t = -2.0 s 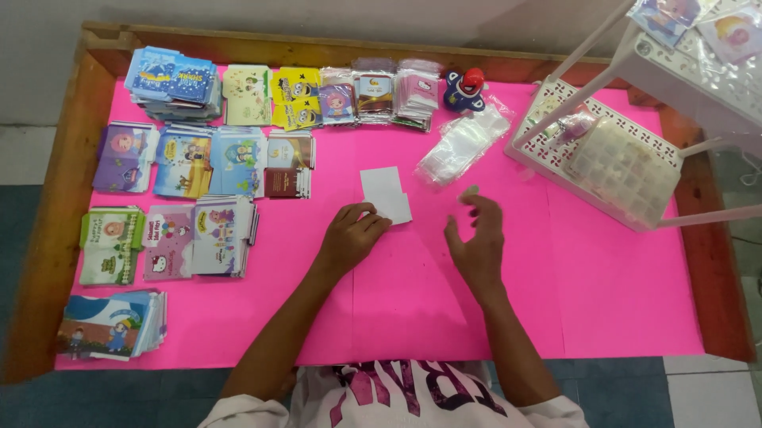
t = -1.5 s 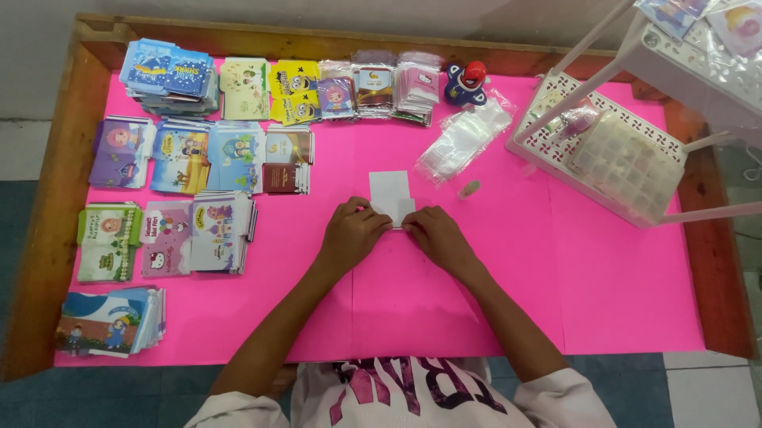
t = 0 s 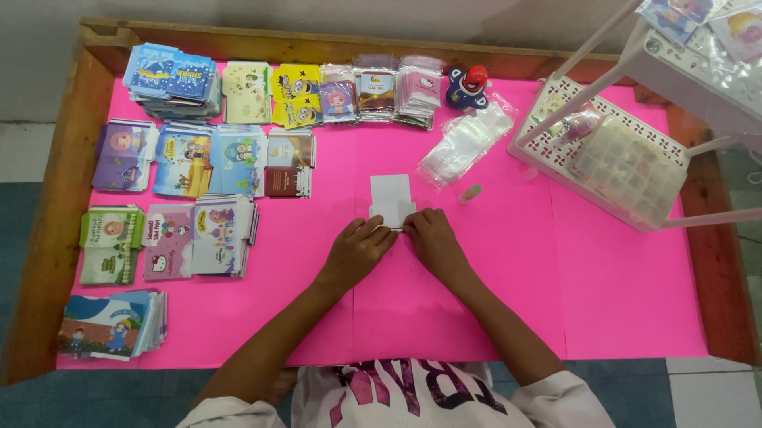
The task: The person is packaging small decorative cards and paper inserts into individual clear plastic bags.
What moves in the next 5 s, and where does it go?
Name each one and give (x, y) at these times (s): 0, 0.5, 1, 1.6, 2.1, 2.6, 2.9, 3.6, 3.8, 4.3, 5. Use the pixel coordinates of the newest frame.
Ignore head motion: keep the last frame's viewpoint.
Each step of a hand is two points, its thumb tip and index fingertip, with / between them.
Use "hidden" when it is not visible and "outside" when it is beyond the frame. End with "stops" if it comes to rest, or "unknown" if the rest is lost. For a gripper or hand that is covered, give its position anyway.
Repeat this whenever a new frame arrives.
small maroon and gold paper envelope with white inside: (392, 202) (392, 201) (393, 205) (390, 226) (391, 224) (386, 222) (387, 224) (380, 213) (389, 216) (387, 215) (384, 223)
left hand: (391, 234)/(393, 235) (381, 232)/(383, 234) (381, 236)/(384, 236) (394, 221)/(397, 210) (389, 218)/(405, 205) (387, 215)/(406, 203) (386, 215)/(410, 204) (379, 212)/(399, 186) (384, 213)/(401, 191) (386, 207)/(387, 190) (382, 206)/(389, 185)
right hand: (407, 226)/(407, 225) (412, 238)/(405, 233) (411, 244)/(401, 235) (408, 229)/(406, 210) (410, 223)/(408, 208) (414, 231)/(407, 219) (409, 230)/(408, 214) (409, 245)/(407, 230) (418, 230)/(416, 226) (408, 196)/(401, 189) (405, 203)/(401, 190)

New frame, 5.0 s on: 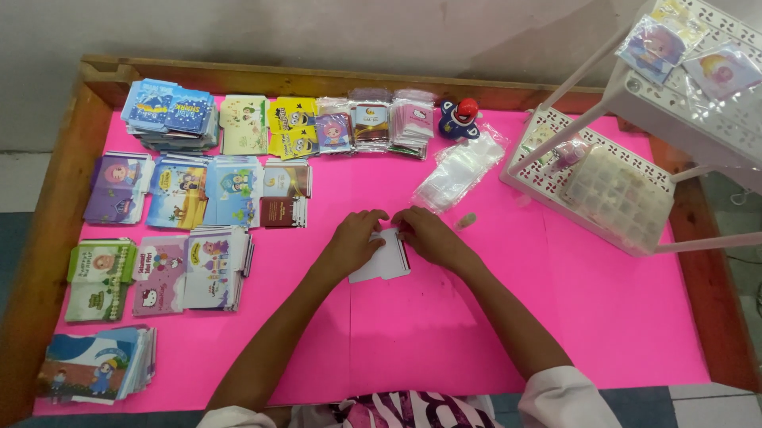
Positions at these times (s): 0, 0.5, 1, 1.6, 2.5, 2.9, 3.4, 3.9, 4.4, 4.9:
left hand: (379, 241)/(385, 219) (379, 237)/(390, 224) (375, 236)/(382, 231) (378, 237)/(381, 235) (381, 236)/(377, 226) (383, 240)/(381, 235) (381, 247)/(383, 242) (386, 240)/(390, 236) stops

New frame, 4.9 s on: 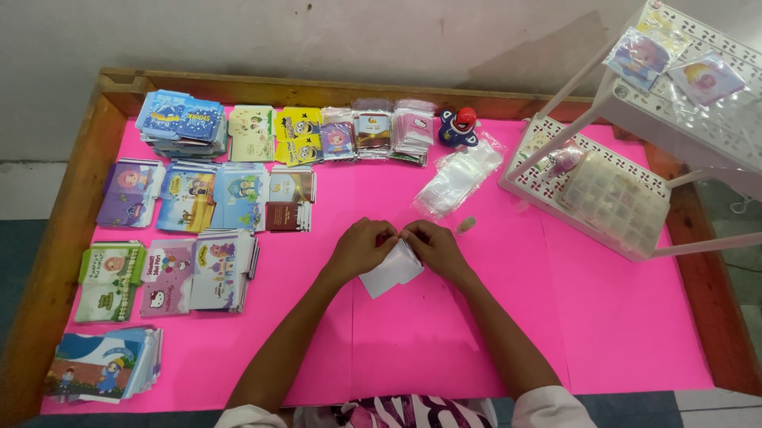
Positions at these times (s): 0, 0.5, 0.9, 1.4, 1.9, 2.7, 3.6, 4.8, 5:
small maroon and gold paper envelope with white inside: (389, 267) (390, 267) (391, 267) (390, 267) (398, 271) (399, 275) (389, 255) (403, 233) (404, 235)
left hand: (393, 242)/(394, 240) (393, 236)/(393, 236) (382, 248)/(379, 248) (389, 246)/(388, 242) (389, 254)/(394, 248) (389, 244)/(388, 242) (375, 234)/(379, 219) (385, 246)/(384, 219) (379, 229)/(389, 226)

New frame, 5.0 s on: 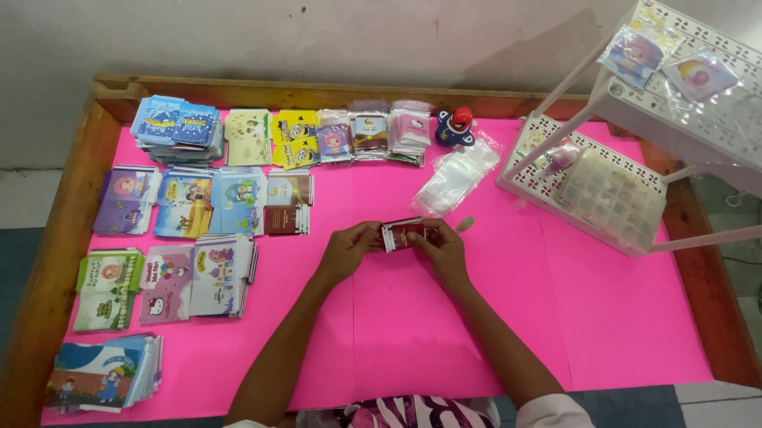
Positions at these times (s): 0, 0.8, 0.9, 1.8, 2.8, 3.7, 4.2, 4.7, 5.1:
small maroon and gold paper envelope with white inside: (402, 234) (399, 219) (398, 220) (396, 218) (396, 229) (403, 235) (401, 232) (394, 249) (392, 252)
left hand: (377, 229)/(387, 226) (380, 230)/(378, 221) (381, 232)/(380, 227) (385, 234)/(384, 231) (381, 234)/(383, 230) (388, 241)/(389, 235) (388, 238)/(388, 234) (388, 240)/(384, 229) (381, 238)/(381, 231)
right hand: (406, 239)/(414, 230) (399, 239)/(405, 230) (402, 237)/(408, 229) (407, 235)/(408, 227) (406, 236)/(406, 236) (409, 222)/(406, 223) (410, 216)/(409, 216) (396, 231)/(395, 229) (395, 234)/(393, 234)

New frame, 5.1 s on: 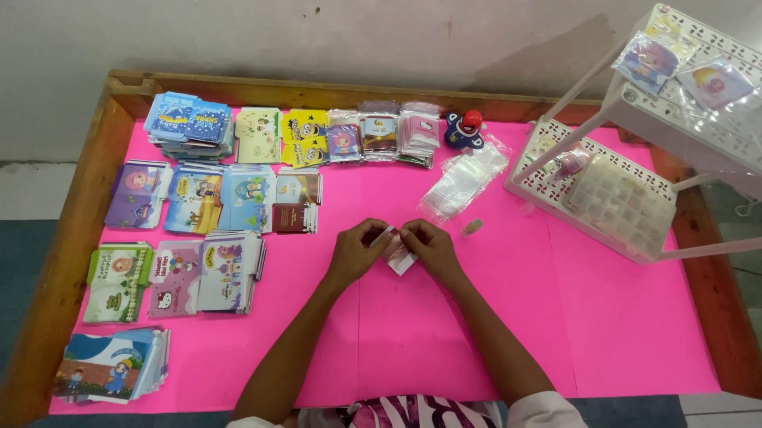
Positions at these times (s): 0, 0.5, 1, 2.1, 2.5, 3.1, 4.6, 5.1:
small maroon and gold paper envelope with white inside: (399, 252) (391, 259) (376, 247) (397, 217) (397, 215) (381, 250) (393, 218) (398, 218)
left hand: (389, 237)/(389, 231) (384, 235)/(386, 235) (370, 223)/(369, 223) (392, 233)/(386, 228) (389, 236)/(383, 225) (383, 229)/(381, 224) (393, 238)/(389, 232) (384, 231)/(386, 221)
right hand: (402, 234)/(400, 233) (395, 244)/(392, 243) (401, 252)/(399, 252) (405, 236)/(408, 228) (411, 233)/(408, 231) (398, 251)/(396, 248) (412, 234)/(408, 232) (410, 237)/(409, 233)

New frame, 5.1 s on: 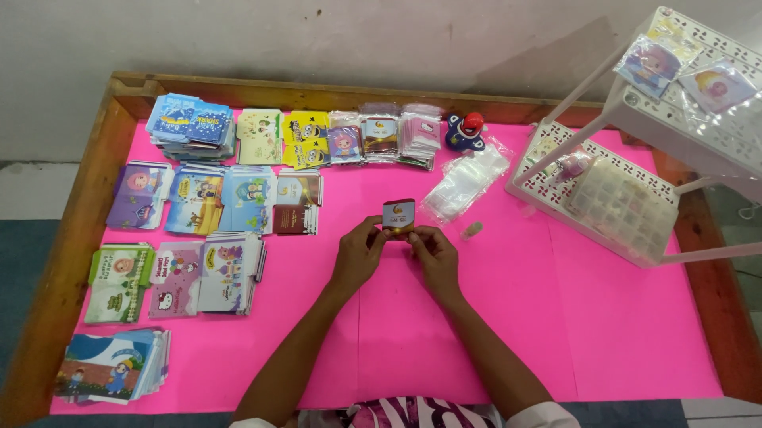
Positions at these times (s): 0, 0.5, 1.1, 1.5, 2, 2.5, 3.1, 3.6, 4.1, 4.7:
small maroon and gold paper envelope with white inside: (399, 220) (398, 219) (403, 221) (403, 221) (396, 227) (379, 235) (380, 242) (380, 238) (388, 259) (377, 246)
left hand: (385, 232)/(387, 223) (384, 228)/(369, 211) (398, 238)/(380, 212) (395, 240)/(379, 216) (378, 223)/(363, 207) (380, 224)/(367, 208) (380, 223)/(371, 211) (389, 232)/(383, 229) (395, 239)/(394, 234) (376, 224)/(377, 222)
right hand: (411, 238)/(410, 235) (414, 235)/(412, 229) (403, 242)/(405, 246) (400, 247)/(406, 242) (396, 252)/(402, 246) (394, 250)/(393, 242) (397, 250)/(394, 250) (401, 243)/(398, 242) (399, 251)/(395, 250) (400, 253)/(396, 256)

